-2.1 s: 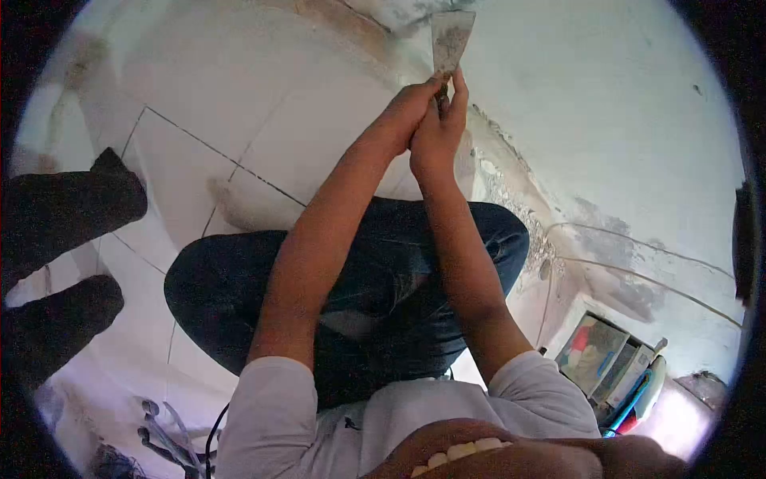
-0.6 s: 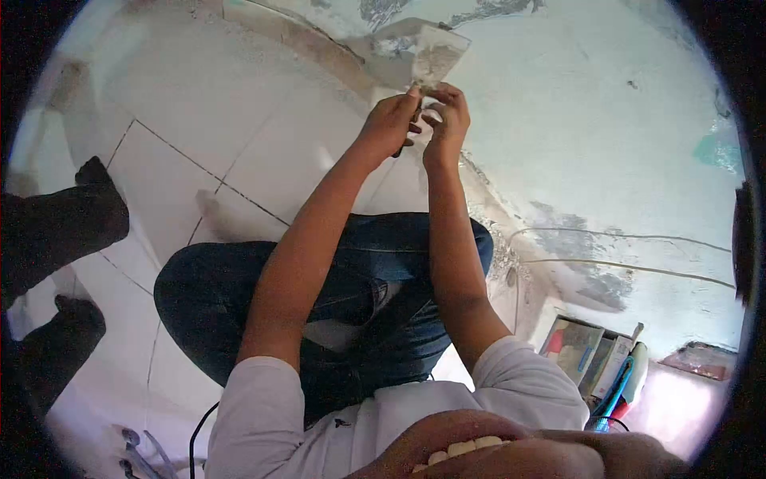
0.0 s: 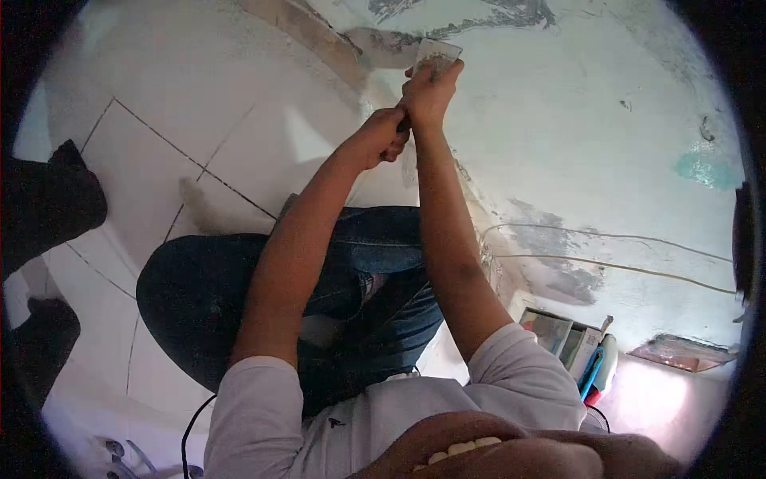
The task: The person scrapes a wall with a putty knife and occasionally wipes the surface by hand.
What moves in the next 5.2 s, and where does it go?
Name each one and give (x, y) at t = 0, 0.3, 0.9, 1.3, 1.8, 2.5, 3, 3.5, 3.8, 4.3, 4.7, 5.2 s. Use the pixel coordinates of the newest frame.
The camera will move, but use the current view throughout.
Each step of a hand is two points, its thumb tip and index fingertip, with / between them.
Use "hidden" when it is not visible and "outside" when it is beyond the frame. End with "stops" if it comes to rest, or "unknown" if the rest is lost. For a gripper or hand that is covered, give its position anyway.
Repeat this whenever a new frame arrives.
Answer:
metal putty knife with dark handle: (429, 72) (430, 74) (432, 68) (428, 66) (428, 61) (438, 64) (439, 60) (404, 106) (351, 157) (354, 171) (403, 146) (567, 97)
left hand: (405, 106)/(401, 127) (409, 109)/(405, 127) (414, 108)/(410, 126) (411, 111)/(407, 125) (411, 110)/(408, 124) (422, 122)/(419, 130) (422, 113)/(415, 128) (393, 126)/(395, 144) (354, 183)/(343, 187) (361, 193)/(354, 193) (384, 233)/(366, 206) (388, 234)/(366, 209)
right hand: (429, 63)/(440, 63) (426, 63)/(440, 64) (429, 58)/(440, 59) (424, 61)/(438, 59) (423, 55)/(439, 54) (435, 52)/(447, 54) (437, 55)/(450, 58) (389, 141)/(400, 125) (361, 184)/(365, 165) (372, 178)/(379, 172) (442, 136)/(438, 135) (618, 174)/(594, 156)

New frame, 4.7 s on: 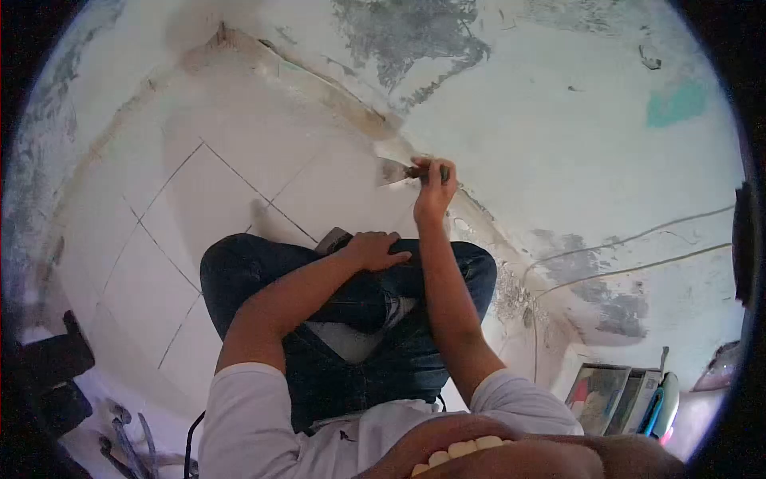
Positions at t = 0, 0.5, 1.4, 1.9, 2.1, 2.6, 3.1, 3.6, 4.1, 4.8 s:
metal putty knife with dark handle: (407, 172) (477, 90) (474, 81) (478, 87) (479, 90) (477, 91) (474, 92) (466, 100) (465, 92) (463, 86)
right hand: (434, 160)/(432, 161) (532, 120)/(518, 122) (483, 119)/(481, 118) (474, 116)/(473, 116) (475, 111)/(470, 113) (468, 122)/(470, 124) (451, 107)/(453, 111) (452, 112)/(456, 112) (445, 111)/(453, 115) (450, 111)/(450, 109)

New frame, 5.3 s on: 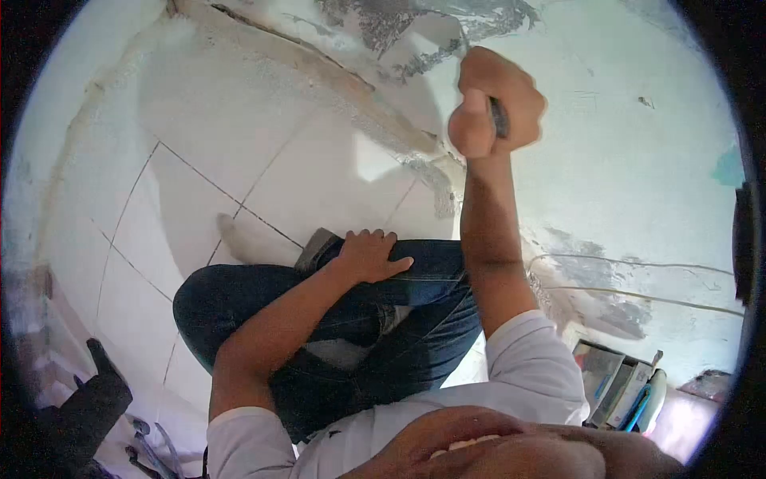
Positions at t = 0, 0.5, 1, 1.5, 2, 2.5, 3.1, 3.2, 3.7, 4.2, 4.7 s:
metal putty knife with dark handle: (483, 86) (474, 68) (484, 82) (458, 77) (489, 74) (466, 78) (449, 58) (436, 68) (439, 155) (387, 179) (392, 178)
right hand: (474, 99)/(479, 91) (468, 73)/(464, 67) (481, 109)/(480, 106) (459, 79)/(460, 79) (476, 51)/(469, 55) (446, 62)/(449, 61) (455, 71)/(452, 63) (478, 99)/(466, 92) (412, 136)/(415, 139) (380, 177)/(385, 170) (393, 183)/(394, 172)

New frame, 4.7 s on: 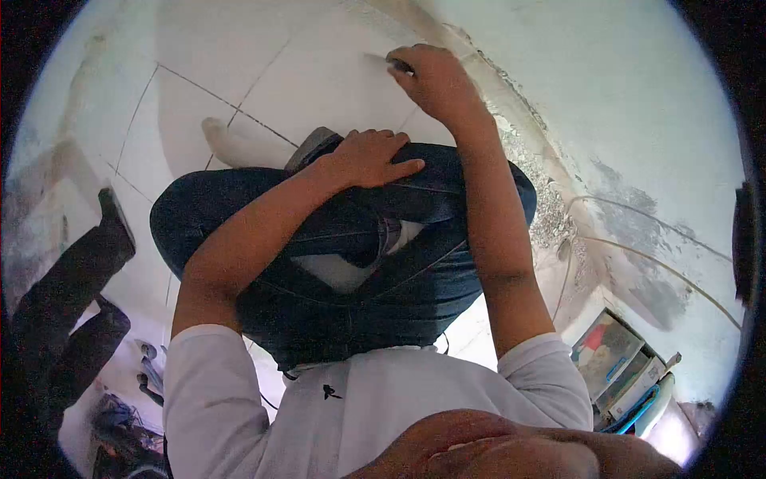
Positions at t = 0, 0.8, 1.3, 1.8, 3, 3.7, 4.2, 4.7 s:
metal putty knife with dark handle: (395, 63) (420, 72) (452, 81) (411, 49) (374, 30) (364, 40) (372, 27) outside
right hand: (396, 68)/(399, 57) (449, 88)/(437, 70) (474, 99)/(459, 84) (436, 62)/(423, 50) (400, 45)/(384, 32) (387, 64)/(374, 45) (397, 40)/(379, 26) outside

